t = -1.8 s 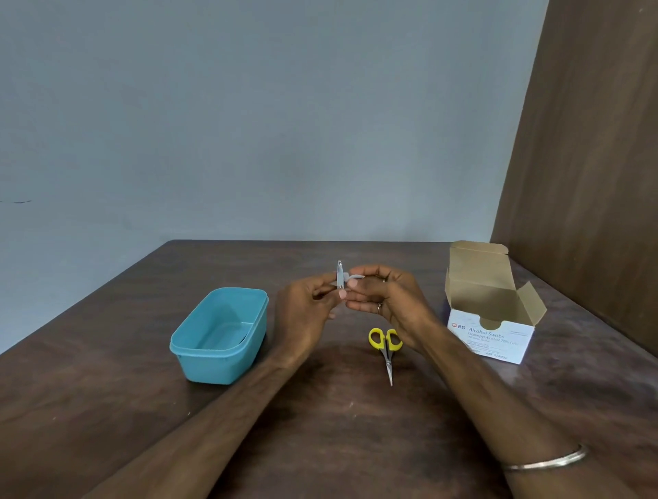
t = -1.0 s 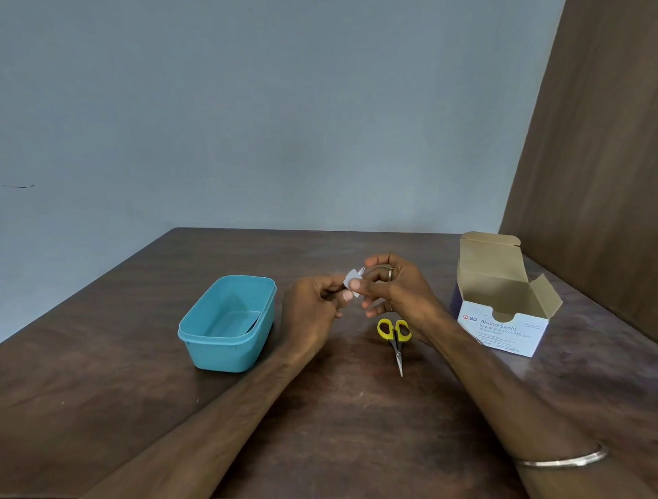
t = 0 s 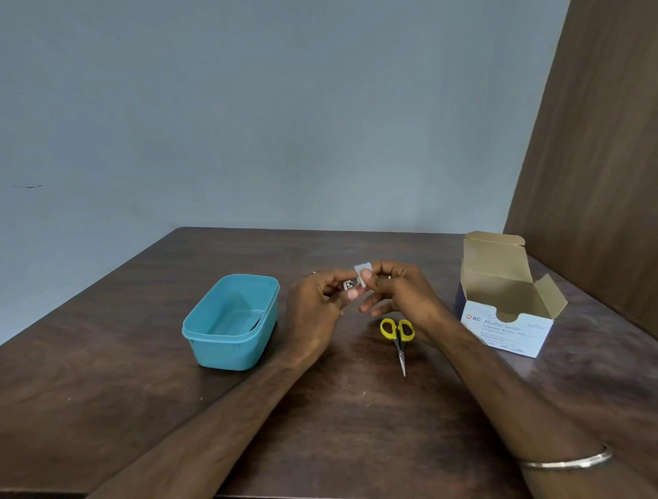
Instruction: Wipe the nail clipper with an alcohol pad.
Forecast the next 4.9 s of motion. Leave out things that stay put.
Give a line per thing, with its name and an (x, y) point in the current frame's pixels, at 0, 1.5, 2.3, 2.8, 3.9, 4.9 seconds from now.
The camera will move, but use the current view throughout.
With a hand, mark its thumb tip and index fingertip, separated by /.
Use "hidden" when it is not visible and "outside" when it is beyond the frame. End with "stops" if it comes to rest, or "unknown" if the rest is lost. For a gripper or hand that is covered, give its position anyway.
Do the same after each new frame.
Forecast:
metal nail clipper: (350, 285) (336, 272) (344, 276) (345, 277) (351, 292) (352, 298)
left hand: (359, 286)/(365, 269) (339, 274)/(350, 273) (345, 277)/(351, 277) (344, 281)/(345, 273) (348, 291)/(358, 284) (349, 299)/(354, 287)
right hand: (364, 271)/(354, 276) (352, 282)/(351, 284) (358, 279)/(356, 285) (366, 269)/(368, 278) (362, 274)/(361, 274) (361, 272)/(356, 272)

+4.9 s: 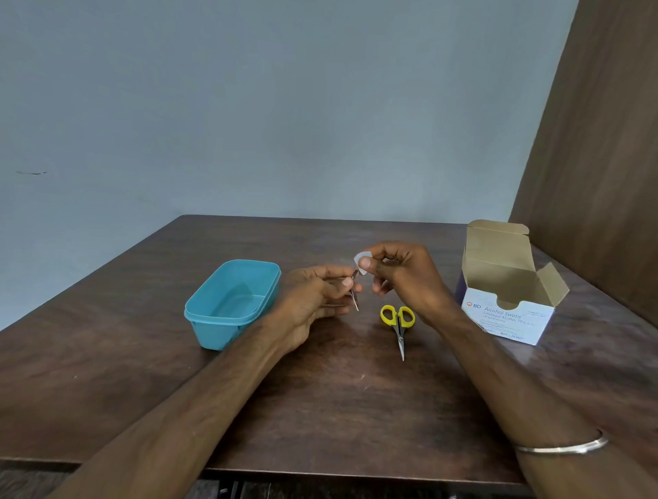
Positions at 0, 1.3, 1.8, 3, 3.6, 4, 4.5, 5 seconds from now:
metal nail clipper: (353, 284) (345, 270) (339, 264) (342, 266) (351, 261) (349, 259) stops
white alcohol pad: (363, 260) (353, 276) stops
left hand: (350, 285)/(355, 273) (341, 275)/(346, 261) (342, 261)/(347, 263) (344, 262)/(351, 258) (345, 261)/(350, 247) (346, 261)/(348, 247) (343, 259)/(348, 243) (342, 254)/(344, 241)
right hand: (362, 259)/(358, 258) (356, 276)/(353, 271) (356, 281)/(351, 268) (355, 272)/(347, 272) (354, 277)/(349, 269) (353, 276)/(348, 265) (352, 279)/(345, 262) (350, 280)/(343, 261)

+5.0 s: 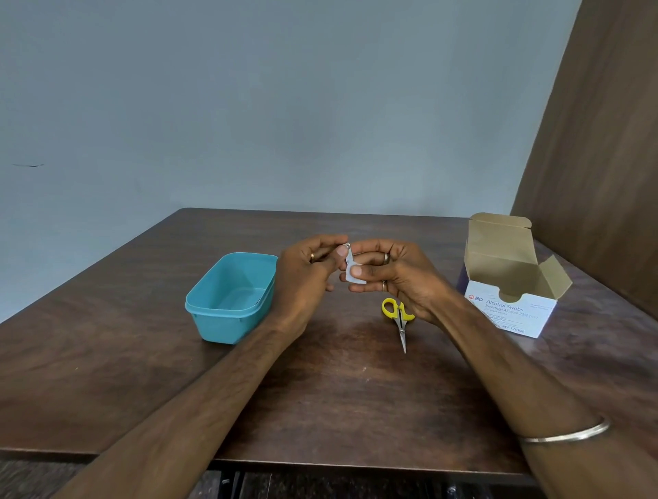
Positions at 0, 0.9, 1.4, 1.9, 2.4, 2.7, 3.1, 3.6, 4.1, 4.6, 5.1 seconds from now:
white alcohol pad: (353, 272) (362, 249) (363, 247) (362, 250) stops
left hand: (343, 247)/(346, 233) (346, 254)/(340, 231) (352, 260)/(339, 223) (355, 263)/(340, 222) (354, 262)/(340, 222) (356, 266)/(344, 223) (354, 263)/(346, 224) (350, 257)/(329, 220) (351, 260)/(330, 221) (351, 261)/(331, 221) (350, 264)/(351, 245)
right hand: (352, 272)/(345, 253) (362, 245)/(363, 243) (363, 249)/(362, 235) (359, 254)/(360, 226) (358, 255)/(360, 225) (360, 257)/(359, 227) (356, 257)/(360, 226) (355, 259)/(360, 228) (354, 268)/(357, 230) (355, 269)/(358, 230) (357, 264)/(361, 226)

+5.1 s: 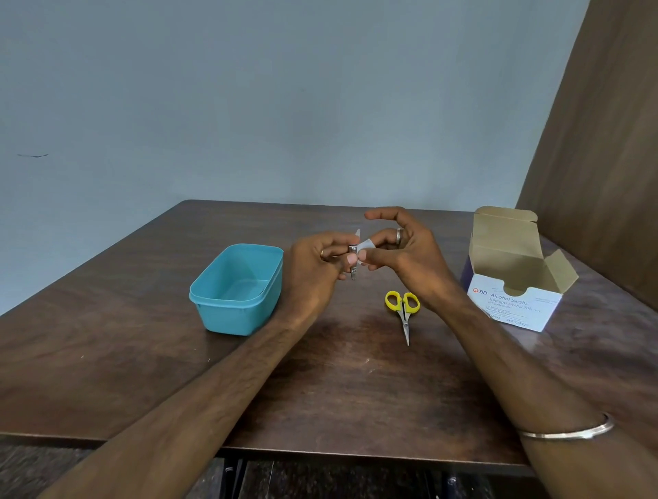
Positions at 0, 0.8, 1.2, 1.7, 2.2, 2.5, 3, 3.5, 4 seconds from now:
white alcohol pad: (365, 247) (363, 246) (363, 247) (365, 246) (365, 248) (366, 248) (367, 244) (358, 259) (360, 256)
left hand: (354, 256)/(355, 237) (346, 257)/(346, 231) (347, 255)/(349, 226) (350, 259)/(354, 233) (351, 260)/(354, 235) (352, 260)/(354, 235) (347, 245)/(344, 230) (350, 246)/(349, 234) (345, 239)/(349, 227)
right hand: (361, 256)/(366, 218) (364, 250)/(375, 214) (363, 253)/(373, 213) (363, 255)/(371, 214) (362, 256)/(371, 215) (363, 254)/(373, 212) (367, 249)/(369, 225) (355, 259)/(355, 255) (356, 259)/(357, 242)

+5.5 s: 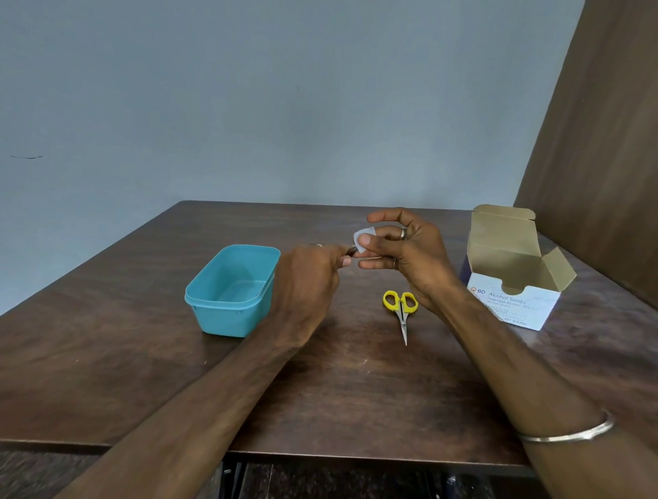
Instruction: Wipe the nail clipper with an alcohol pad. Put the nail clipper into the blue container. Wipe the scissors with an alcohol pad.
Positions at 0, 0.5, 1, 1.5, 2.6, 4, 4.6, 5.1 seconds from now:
metal nail clipper: (351, 251) (354, 253) (319, 226) (247, 290) hidden (252, 295) stops
white alcohol pad: (363, 239) (374, 241) (370, 255) (378, 254) (390, 249) (375, 245) (384, 243) (376, 256)
yellow-handled scissors: (402, 314) (402, 314) (402, 314) (402, 314) (402, 314) (359, 248) (359, 242) (353, 254)
left hand: (350, 252)/(350, 248) (360, 255)/(358, 247) (316, 226)/(316, 221) (252, 274)/(247, 278) (348, 269)/(357, 262) (340, 249)/(351, 256) (337, 249)/(345, 246) (345, 236)/(341, 238)
right hand: (362, 239)/(367, 220) (372, 239)/(377, 225) (371, 254)/(369, 253) (377, 254)/(378, 255) (389, 243)/(392, 253) (369, 247)/(368, 246) (377, 245)/(378, 247) (371, 258)/(370, 259)

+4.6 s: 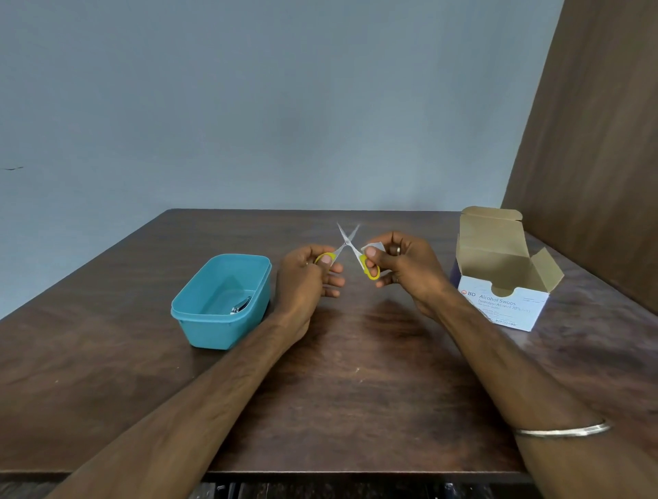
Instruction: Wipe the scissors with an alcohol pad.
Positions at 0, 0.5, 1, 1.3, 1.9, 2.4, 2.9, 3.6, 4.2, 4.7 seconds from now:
white alcohol pad: (373, 248) (366, 261) (358, 260) (361, 268) (356, 275) (357, 274) (361, 274) (374, 246) (343, 258) (347, 262)
yellow-handled scissors: (349, 248) (342, 260) (350, 272) (350, 273) (349, 273) (349, 273) (348, 271) (345, 268) (349, 270) (353, 274)
left hand: (326, 256)/(335, 253) (334, 242)/(330, 244) (345, 252)/(346, 254) (346, 252)/(348, 254) (347, 253)/(348, 255) (345, 252)/(345, 253) (345, 252)/(347, 253) (341, 247)/(341, 252) (340, 249)/(346, 252) (340, 252)/(351, 251)
right hand: (366, 251)/(367, 253) (361, 264)/(360, 265) (359, 261)/(356, 259) (364, 249)/(360, 262) (357, 272)/(354, 273) (357, 269)/(354, 273) (359, 269)/(359, 274) (375, 243)/(372, 245) (350, 265)/(347, 260) (348, 260)/(345, 263)

